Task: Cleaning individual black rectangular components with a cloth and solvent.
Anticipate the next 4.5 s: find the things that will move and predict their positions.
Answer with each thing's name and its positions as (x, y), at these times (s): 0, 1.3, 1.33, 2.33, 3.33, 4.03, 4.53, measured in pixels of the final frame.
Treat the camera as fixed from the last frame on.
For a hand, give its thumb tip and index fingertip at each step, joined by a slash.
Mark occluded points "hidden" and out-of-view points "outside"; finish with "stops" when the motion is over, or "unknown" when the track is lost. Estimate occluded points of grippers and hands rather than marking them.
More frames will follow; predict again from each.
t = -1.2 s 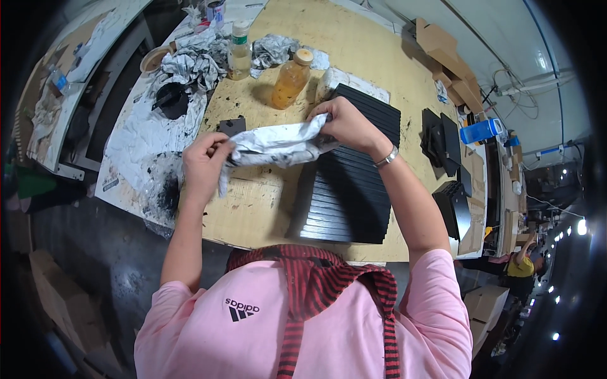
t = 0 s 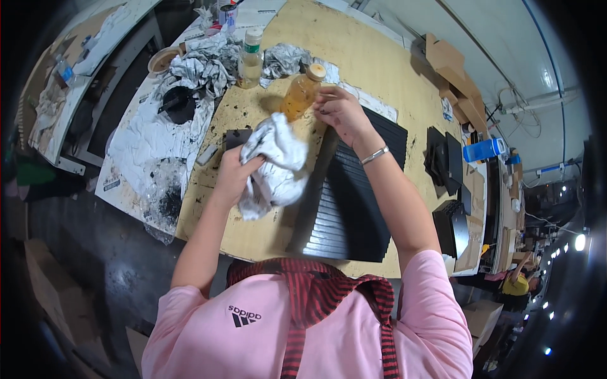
stained white cloth: (273, 166) (244, 162) (245, 162) (253, 167) (330, 226) (302, 238) (312, 223)
plastic bottle of amber liquid: (301, 94) (293, 103) (293, 103) (295, 93) (308, 104) stops
left hand: (264, 159)/(268, 151) (232, 148)/(234, 127) (232, 148)/(234, 127) (241, 160)/(243, 137) (345, 252)/(373, 247) (309, 247)/(330, 234) (309, 236)/(340, 227)
right hand: (318, 108)/(320, 93) (295, 108)/(281, 94) (296, 108)/(282, 94) (288, 106)/(300, 81) (343, 255)/(377, 227) (346, 256)/(391, 229) (343, 258)/(379, 227)

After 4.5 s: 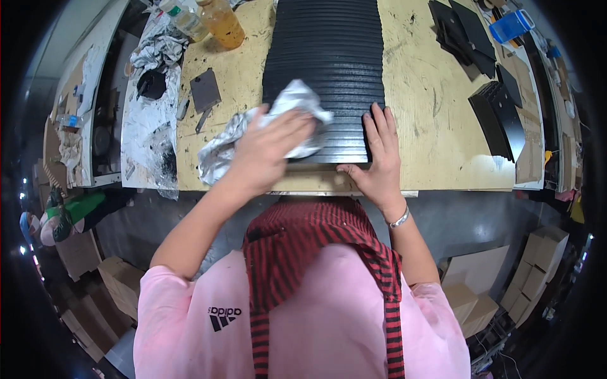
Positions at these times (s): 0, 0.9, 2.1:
stained white cloth: (270, 131) (269, 128) (251, 73)
left hand: (274, 147)/(310, 126) (275, 119)/(297, 100) (285, 62)/(307, 50)
right hand: (340, 167)/(366, 114) (332, 166)/(373, 109) (335, 169)/(380, 112)

